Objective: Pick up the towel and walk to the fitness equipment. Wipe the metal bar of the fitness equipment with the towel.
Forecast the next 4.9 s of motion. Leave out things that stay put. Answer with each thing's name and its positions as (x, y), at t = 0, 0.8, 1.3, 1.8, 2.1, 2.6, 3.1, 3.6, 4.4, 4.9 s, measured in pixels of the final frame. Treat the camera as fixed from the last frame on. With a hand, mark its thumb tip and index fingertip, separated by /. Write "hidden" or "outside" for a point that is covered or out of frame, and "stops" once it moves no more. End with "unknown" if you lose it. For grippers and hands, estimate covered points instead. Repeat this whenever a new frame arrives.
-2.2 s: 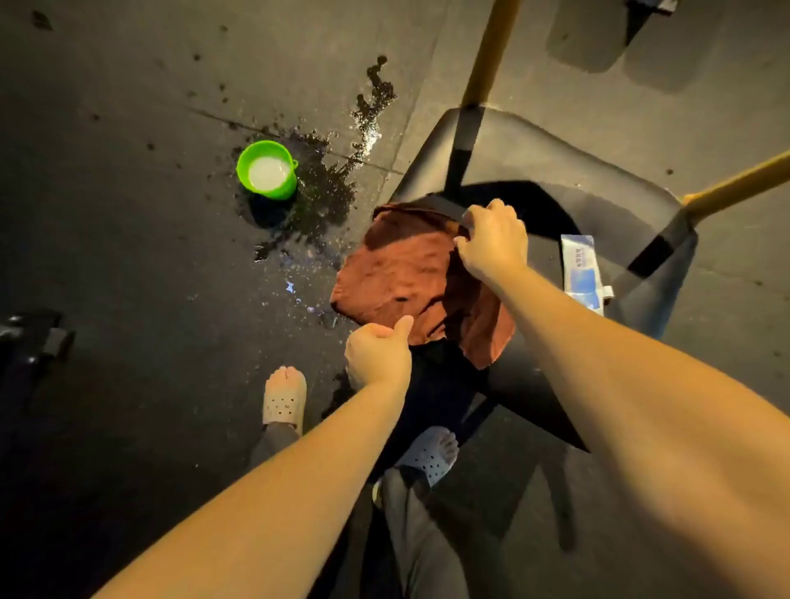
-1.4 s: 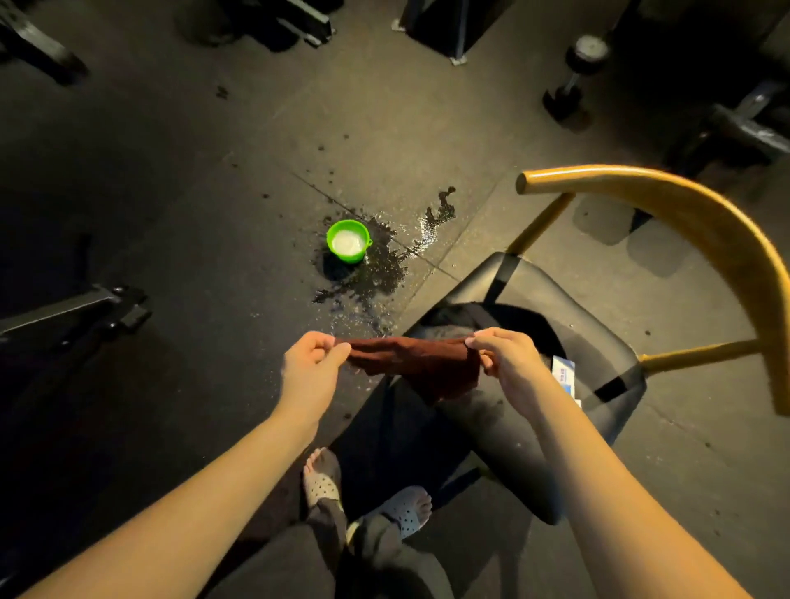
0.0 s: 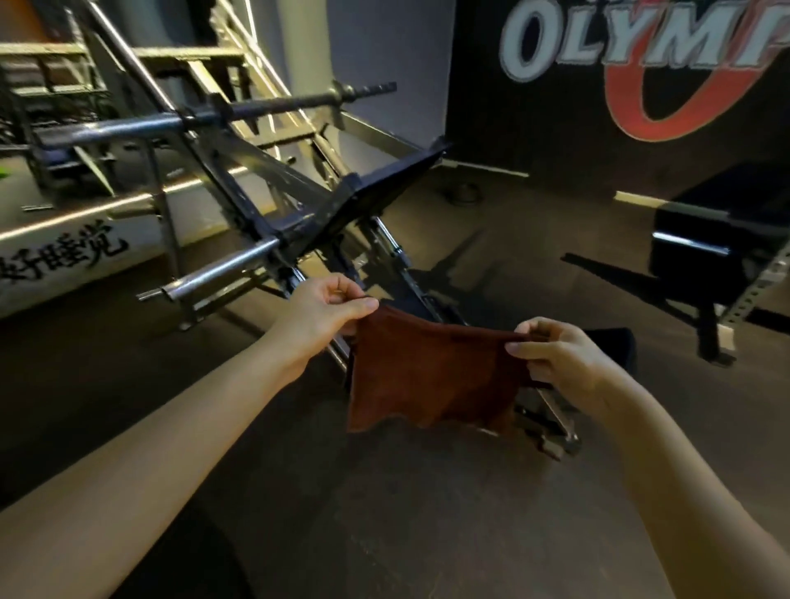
reddish-brown towel: (432, 373) (323, 198) (286, 244) (221, 244) (208, 234) (218, 207) (217, 175) (205, 181) (171, 190) (167, 217)
left hand: (373, 304)/(367, 300) (265, 175)/(267, 167) (235, 222)/(234, 225) (222, 203)/(223, 202) (207, 209)/(217, 204) (200, 188)/(208, 189) (203, 152)/(210, 152) (199, 165)/(204, 166) (158, 184)/(161, 182) (149, 217)/(158, 211)
right hand: (508, 350)/(516, 340) (380, 171)/(372, 170) (323, 210)/(322, 210) (234, 210)/(229, 210) (212, 200)/(214, 205) (233, 179)/(220, 173) (231, 165)/(231, 159) (212, 165)/(214, 179) (185, 187)/(183, 183) (175, 210)/(174, 210)

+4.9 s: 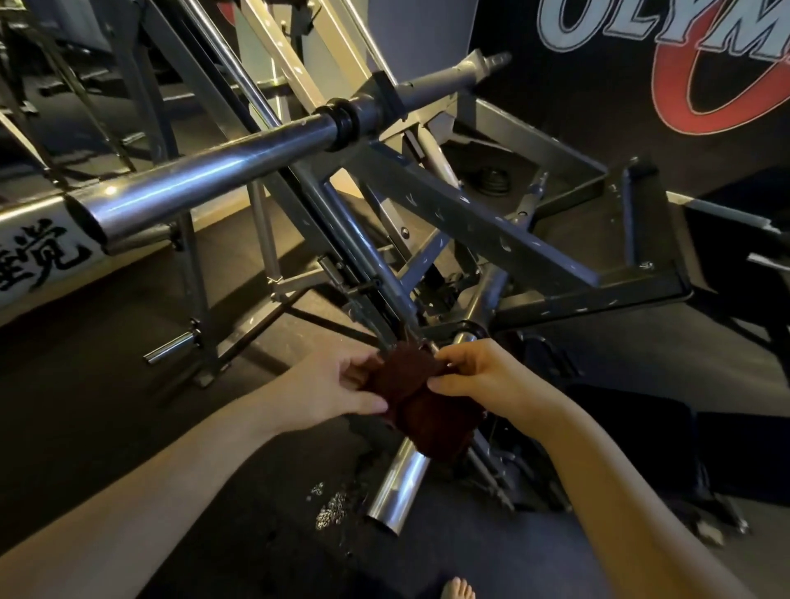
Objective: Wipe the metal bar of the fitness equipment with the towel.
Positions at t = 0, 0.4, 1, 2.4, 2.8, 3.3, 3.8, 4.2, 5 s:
reddish-brown towel: (422, 401) (414, 431) (390, 431) (393, 472) (413, 421) (446, 399) (457, 365) (459, 372) (456, 345)
left hand: (385, 407)/(394, 385) (401, 409)/(406, 389) (405, 450)/(393, 398) (398, 479)/(413, 466) (421, 426)/(427, 415) (448, 400)/(454, 387) (461, 367)/(463, 356) (465, 374)/(469, 362) (463, 350)/(467, 337)
right hand: (432, 379)/(421, 373) (427, 418)/(412, 409) (421, 428)/(400, 425) (442, 452)/(435, 442) (446, 449)/(441, 433) (466, 415)/(454, 403) (473, 401)/(466, 384) (477, 385)/(466, 370) (480, 387)/(467, 376)

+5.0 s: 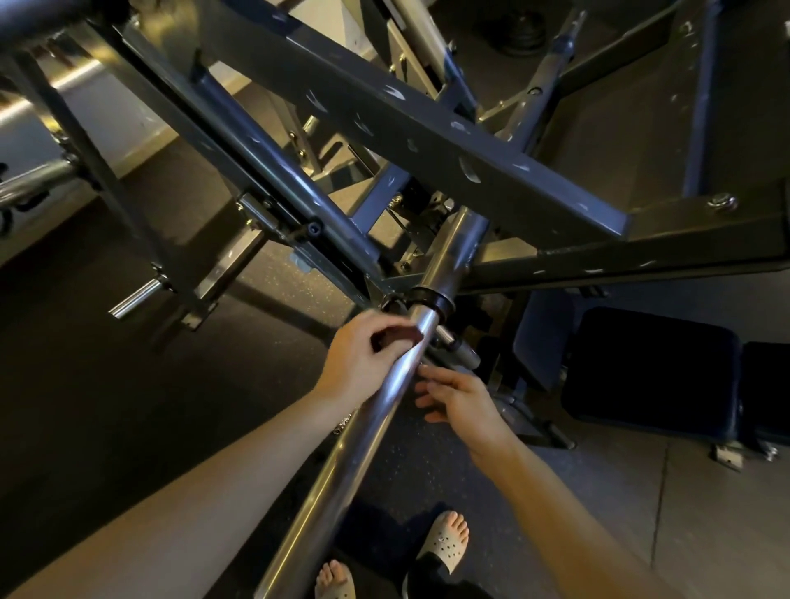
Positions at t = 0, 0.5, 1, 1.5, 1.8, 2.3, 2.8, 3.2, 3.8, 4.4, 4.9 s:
reddish-brown towel: (395, 337) (393, 321) (360, 365) (450, 325) (415, 333) (407, 331) (427, 395) (417, 435) (658, 287) (601, 196) (561, 171)
left hand: (406, 345)/(413, 325) (403, 312)/(401, 306) (373, 352)/(363, 332) (379, 375)/(388, 353) (373, 418)/(370, 391) (351, 472)/(346, 416) (344, 460)/(352, 435) (370, 425)/(369, 397) (675, 306)/(665, 265) (509, 183)/(480, 134) (491, 174)/(432, 107)
right hand: (435, 387)/(420, 368) (429, 389)/(420, 369) (408, 397)/(397, 397) (456, 316)/(453, 311) (410, 347)/(416, 331) (401, 349)/(402, 338) (429, 387)/(424, 377) (427, 435)/(420, 433) (661, 265)/(669, 239) (581, 192)/(566, 175) (535, 150)/(528, 138)

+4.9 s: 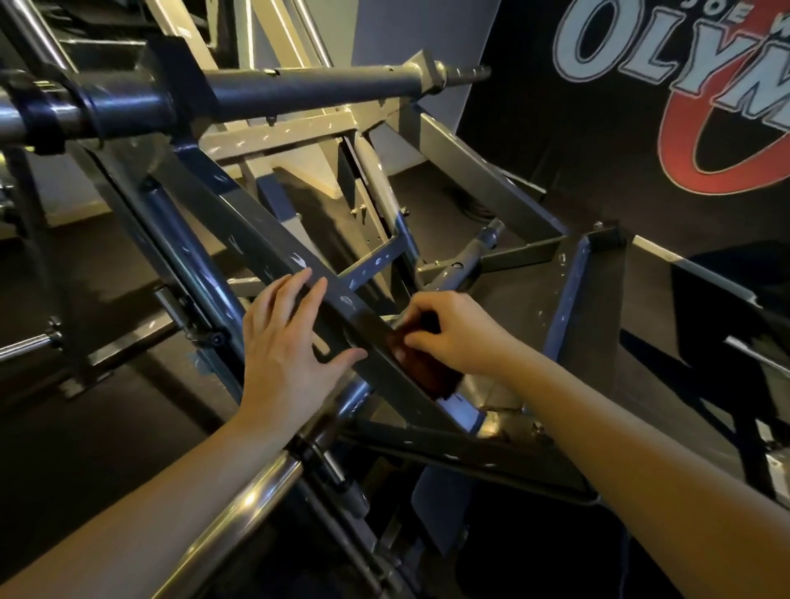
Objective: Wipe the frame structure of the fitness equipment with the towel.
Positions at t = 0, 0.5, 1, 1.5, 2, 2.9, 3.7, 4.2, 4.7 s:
reddish-brown towel: (422, 361) (388, 328) (385, 316) (351, 296) (329, 278) (314, 279) (245, 210) (230, 202) (237, 195)
left hand: (362, 349)/(322, 282) (368, 338)/(303, 275) (377, 334)/(312, 273) (378, 334)/(313, 269) (377, 331)/(305, 274) (375, 331)/(305, 269) (370, 334)/(285, 267) (350, 325)/(284, 262) (304, 269)/(229, 205)
right hand: (404, 338)/(400, 326) (370, 308)/(369, 298) (371, 295)/(366, 276) (325, 270)/(335, 273) (297, 242)/(319, 257) (278, 247)/(305, 260) (216, 184)/(229, 179) (201, 170)/(217, 166) (211, 158)/(224, 155)

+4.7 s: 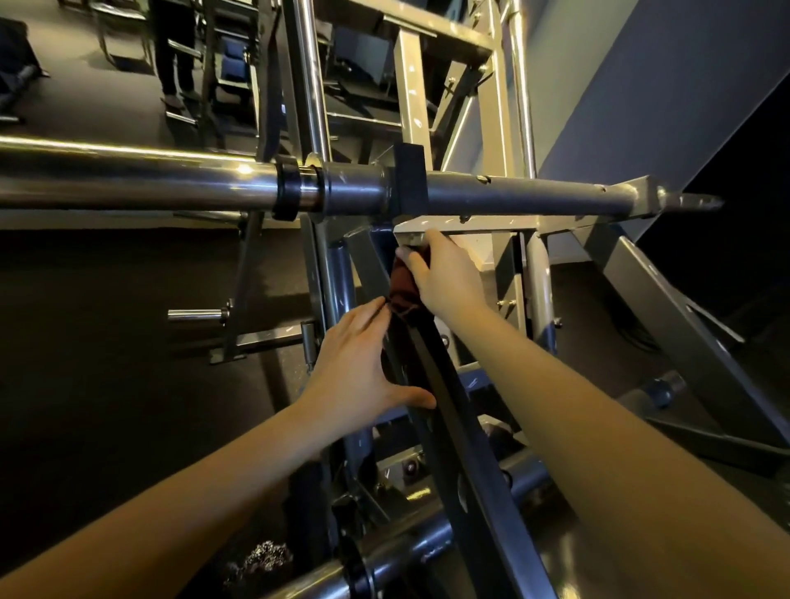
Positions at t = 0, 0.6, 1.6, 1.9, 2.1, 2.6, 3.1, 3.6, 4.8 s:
reddish-brown towel: (406, 284) (398, 295) (419, 322) (405, 314) (363, 307) (392, 311) (389, 337) (370, 333) (393, 405)
left hand: (443, 393)/(396, 294) (438, 389)/(407, 296) (444, 344)/(420, 283) (430, 307)/(420, 281) (379, 289)/(375, 274) (402, 322)/(403, 292) (398, 353)/(398, 316) (384, 342)/(380, 320) (402, 392)/(408, 371)
right hand: (399, 248)/(410, 244) (395, 259)/(406, 267) (437, 297)/(433, 301) (436, 290)/(421, 296) (456, 298)/(447, 295) (435, 328)/(427, 307) (442, 331)/(431, 306) (435, 333)/(432, 303) (435, 333)/(434, 301)

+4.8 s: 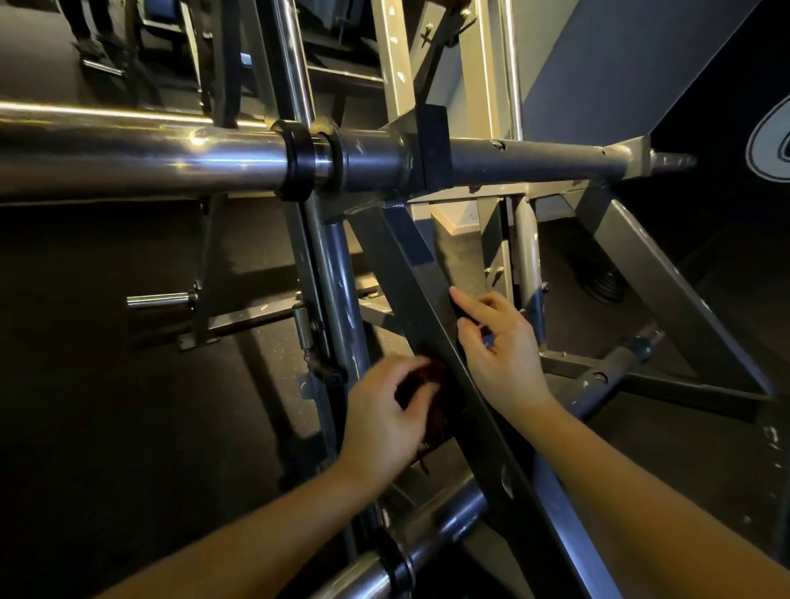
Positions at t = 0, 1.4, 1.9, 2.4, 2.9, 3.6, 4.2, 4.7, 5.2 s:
reddish-brown towel: (428, 400) (471, 459) (487, 493) (512, 533) (540, 581) outside outside outside outside
left hand: (437, 386)/(440, 362) (484, 459)/(485, 431) (506, 487)/(499, 455) (530, 531)/(528, 499) (559, 578)/(559, 548) outside outside outside outside
right hand: (464, 319)/(458, 284) (525, 424)/(506, 378) (525, 424)/(508, 379) (527, 422)/(508, 378) (528, 421)/(508, 378) (530, 424)/(511, 381) (531, 425)/(514, 383) (529, 430)/(512, 383) (719, 577)/(683, 537)

